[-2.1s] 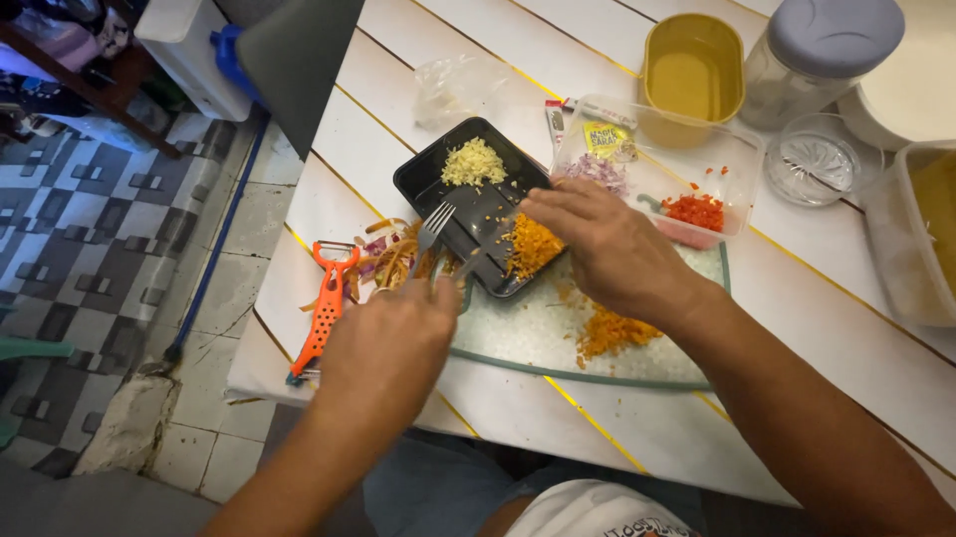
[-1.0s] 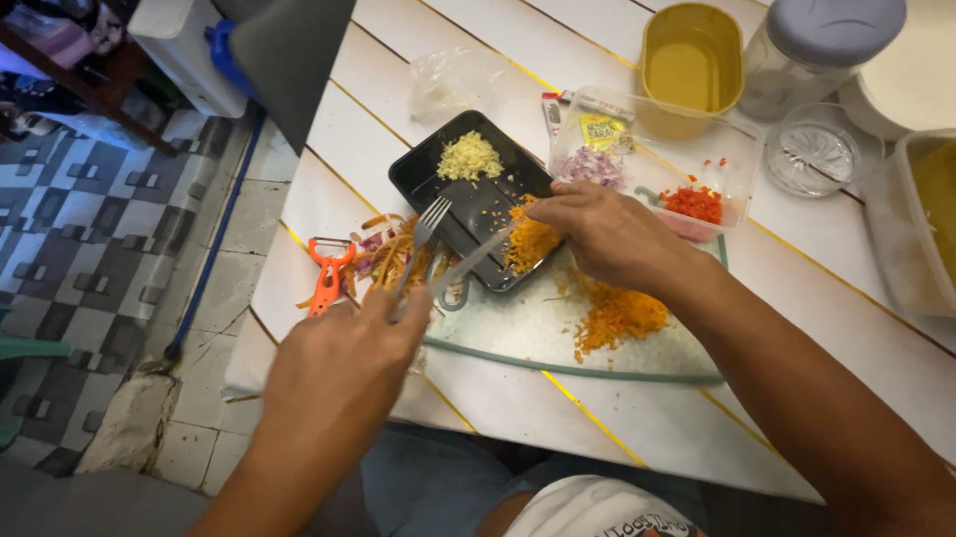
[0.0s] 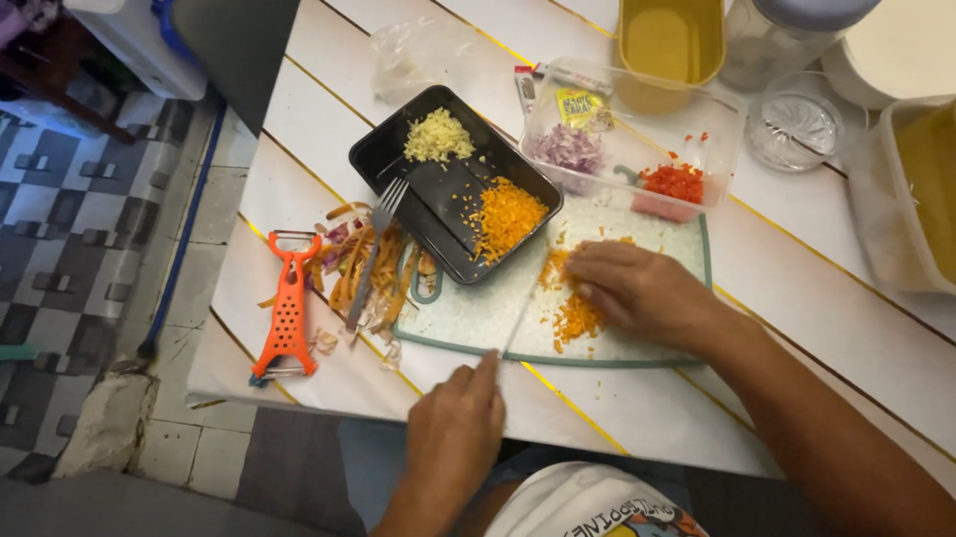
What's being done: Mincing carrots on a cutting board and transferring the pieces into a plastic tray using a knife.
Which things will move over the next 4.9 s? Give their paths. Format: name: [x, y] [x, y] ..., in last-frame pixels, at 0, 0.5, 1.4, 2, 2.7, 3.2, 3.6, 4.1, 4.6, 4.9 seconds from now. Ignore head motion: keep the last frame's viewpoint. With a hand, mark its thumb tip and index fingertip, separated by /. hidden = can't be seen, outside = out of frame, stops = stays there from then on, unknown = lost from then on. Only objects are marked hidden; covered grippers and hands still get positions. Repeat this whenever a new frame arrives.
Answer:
kitchen knife with black handle: [500, 357] [492, 354] [496, 356] [498, 354] [495, 357] [519, 358] stops
pile of minced carrots: [575, 298] [586, 300] [588, 294] [607, 284] [598, 279] [606, 283] stops
left hand: [493, 393]/[493, 350] [486, 387]/[482, 346] [491, 384]/[487, 346] [495, 385]/[494, 344] [493, 385]/[494, 349] [517, 389]/[512, 351] [522, 388]/[512, 350] [517, 388]/[509, 353] [515, 387]/[510, 338] [514, 380]/[516, 342]
right hand: [582, 288]/[565, 270] [580, 254]/[552, 240] [589, 279]/[586, 277] [689, 279]/[661, 262] [600, 316]/[605, 322] [696, 300]/[687, 290] [643, 242]/[634, 238] [616, 231]/[630, 236] [677, 266]/[671, 266] [664, 287]/[651, 245]

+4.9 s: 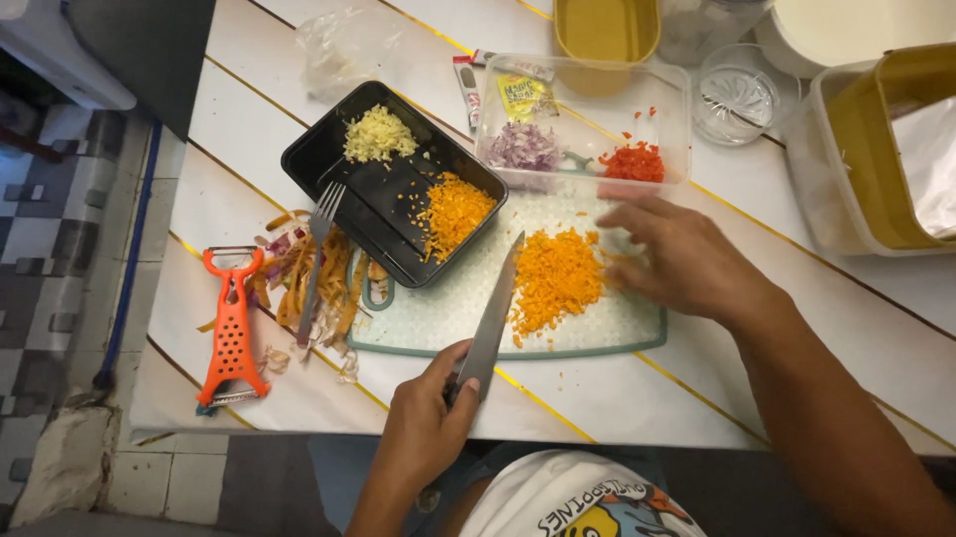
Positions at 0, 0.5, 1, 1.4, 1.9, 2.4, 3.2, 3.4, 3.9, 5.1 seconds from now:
kitchen knife with black handle: [480, 359] [498, 364] [489, 380] [461, 382] [373, 312] [376, 309] [320, 347] [360, 413] [406, 378] [432, 377]
pile of minced carrots: [557, 277] [549, 282] [543, 285] [524, 294] [545, 307] [545, 307] [545, 307] [545, 307] [537, 314] [559, 289]
left hand: [473, 383]/[474, 343] [490, 379]/[493, 344] [479, 400]/[486, 358] [449, 407]/[462, 357] [365, 339]/[368, 291] [370, 338]/[376, 291] [282, 407]/[323, 344] [341, 459]/[361, 399] [392, 422]/[397, 369] [424, 418]/[422, 361]
right hand: [617, 274]/[601, 232] [561, 300]/[536, 253] [550, 284]/[527, 261] [530, 279]/[505, 256] [456, 238]/[433, 207] [451, 228]/[443, 208] [449, 227]/[432, 208] [501, 235]/[484, 219] [504, 247]/[522, 247] [585, 239]/[570, 220]

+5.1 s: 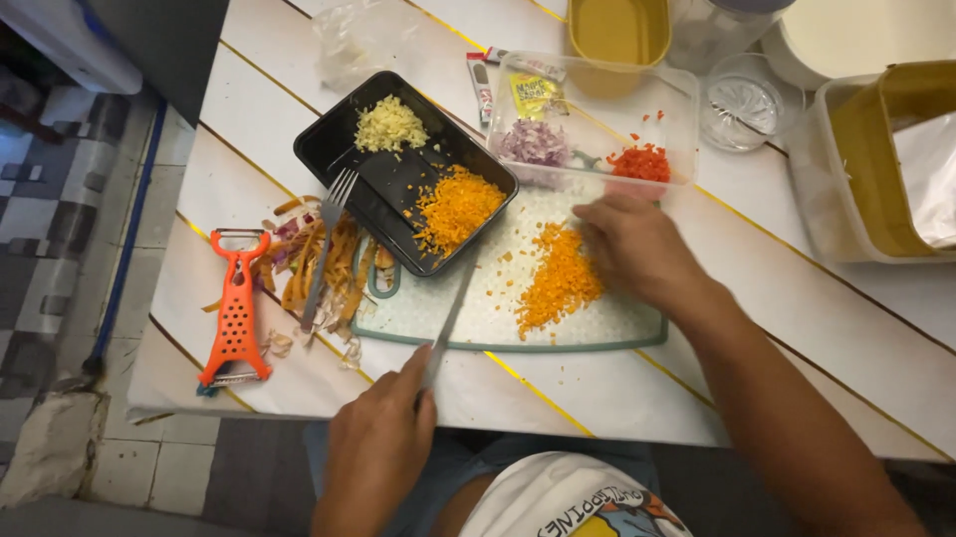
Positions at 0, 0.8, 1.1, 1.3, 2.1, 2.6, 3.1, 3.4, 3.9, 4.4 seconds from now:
kitchen knife with black handle: [435, 358] [446, 320] [461, 334] [462, 327] [461, 352] [474, 364] [458, 363] [459, 361] [506, 364] [506, 361]
pile of minced carrots: [562, 277] [543, 294] [562, 280] [562, 280] [562, 280] [552, 282] [541, 289] [541, 281] [555, 278] [541, 277]
left hand: [426, 398]/[425, 342] [428, 362]/[439, 314] [448, 370]/[460, 323] [448, 356]/[457, 309] [445, 391]/[452, 338] [466, 393]/[465, 346] [451, 395]/[451, 347] [454, 394]/[449, 349] [503, 392]/[503, 354] [501, 381]/[504, 344]
right hand: [589, 229]/[575, 211] [553, 246]/[514, 249] [624, 232]/[587, 218] [640, 220]/[603, 212] [643, 260]/[615, 227] [607, 282]/[565, 252] [525, 350]/[532, 257] [525, 306]/[538, 233] [556, 310]/[540, 250] [552, 277]/[534, 258]

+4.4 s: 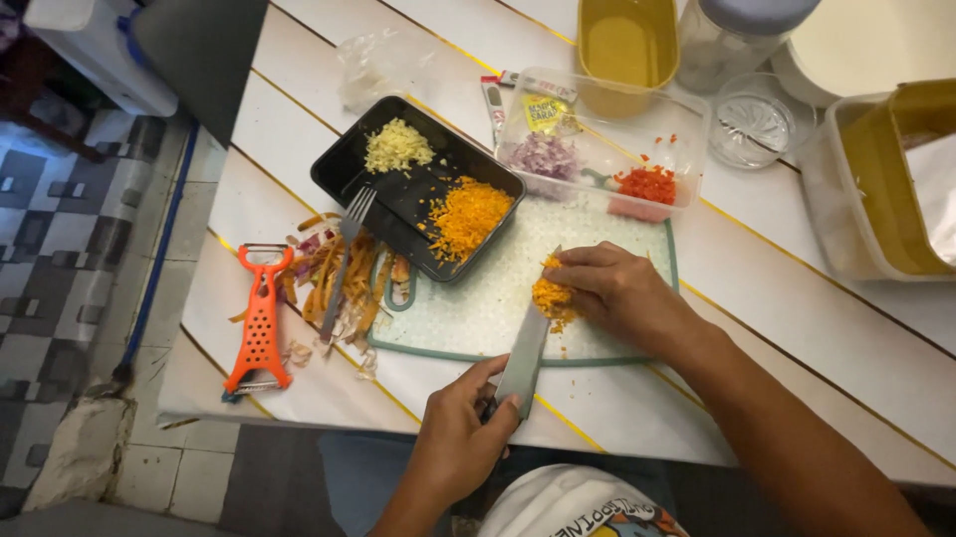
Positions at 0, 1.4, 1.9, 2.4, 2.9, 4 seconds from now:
kitchen knife with black handle: [520, 376] [378, 308] [355, 317] [370, 289] [349, 315] [477, 373]
pile of minced carrots: [554, 294] [573, 297] stops
left hand: [515, 395]/[518, 358] [379, 305]/[389, 281] [353, 328]/[363, 288] [345, 342]/[360, 294] [317, 378]/[353, 309] [474, 406]/[468, 357]
right hand: [565, 293]/[547, 275] [467, 245]/[419, 231] [491, 207]/[465, 199] [475, 217]/[443, 211] [496, 213]/[436, 195] [661, 303]/[629, 275]

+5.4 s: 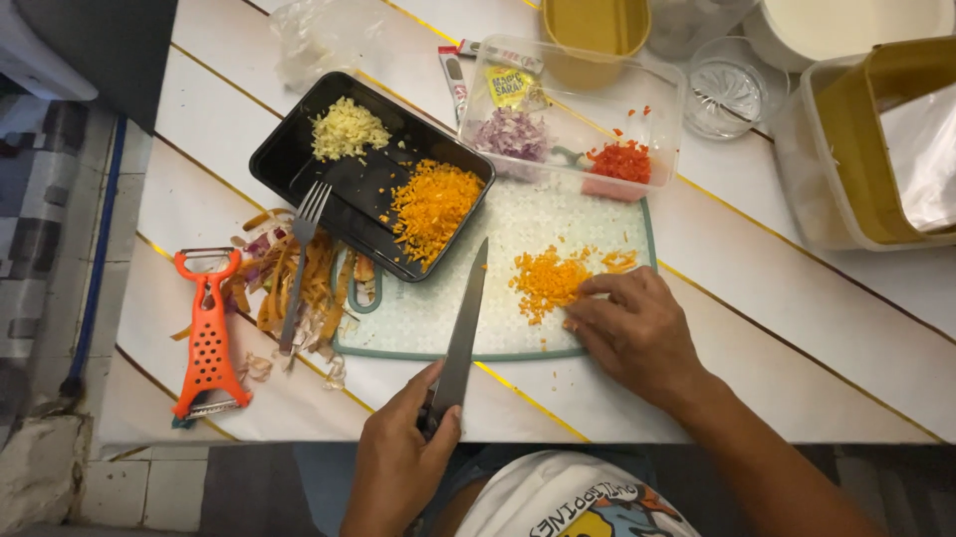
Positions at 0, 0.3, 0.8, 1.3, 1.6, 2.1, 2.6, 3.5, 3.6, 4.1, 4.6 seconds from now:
kitchen knife with black handle: [451, 380] [451, 380] [451, 383] [450, 384] [450, 378] [497, 372] [502, 374] [430, 366] [397, 346] [366, 317] [331, 352]
pile of minced carrots: [550, 280] [550, 280] [550, 280] [550, 280] [550, 280] [554, 281] [551, 285] [485, 228] [457, 207] [550, 297] [550, 297]
left hand: [454, 412]/[444, 362] [454, 411]/[444, 359] [452, 412]/[442, 363] [449, 416]/[442, 366] [450, 409]/[443, 358] [490, 399]/[488, 357] [497, 399]/[495, 360] [421, 394]/[423, 340] [393, 373]/[388, 317] [358, 336]/[361, 290] [318, 363]/[333, 327]
right hand: [570, 315]/[574, 311] [569, 302]/[576, 304] [630, 286]/[624, 278] [655, 269]/[624, 258] [586, 328]/[587, 239] [575, 304]/[554, 252] [576, 296]/[545, 263] [493, 241]/[478, 225] [460, 213]/[457, 214] [451, 217]/[404, 203] [473, 219]/[415, 188]

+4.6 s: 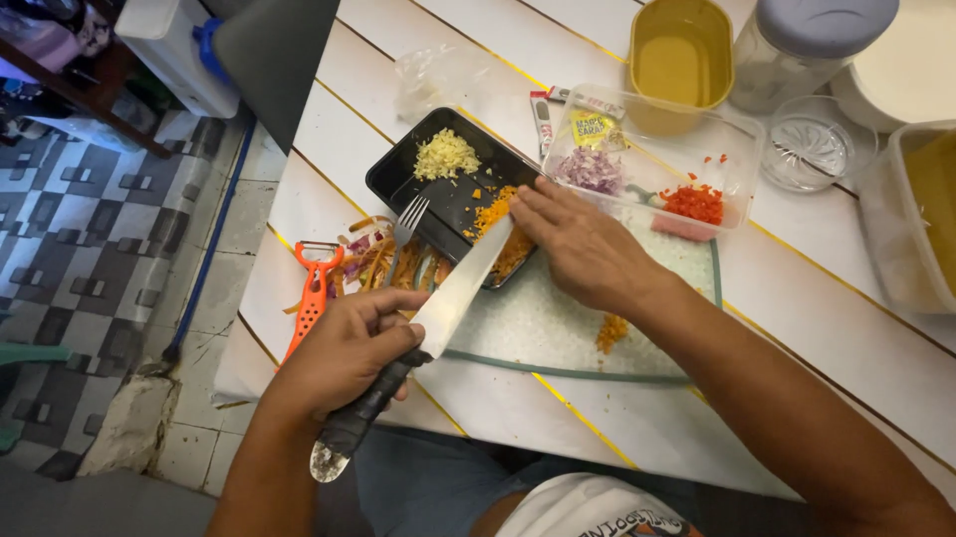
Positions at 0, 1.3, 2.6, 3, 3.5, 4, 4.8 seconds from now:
kitchen knife with black handle: [429, 330] [432, 302] [570, 384] [598, 411] [591, 394] [586, 387] [527, 384]
left hand: [420, 335]/[431, 311] [402, 341]/[419, 307] [538, 420]/[561, 385] [565, 442]/[593, 406] [563, 426]/[586, 387] [562, 423]/[579, 384] [519, 407]/[520, 367]
right hand: [557, 236]/[511, 204] [508, 253]/[487, 241] [712, 310]/[713, 274] [709, 304]/[679, 300] [693, 302]/[683, 296] [682, 304]/[680, 293] [670, 276]/[660, 253]

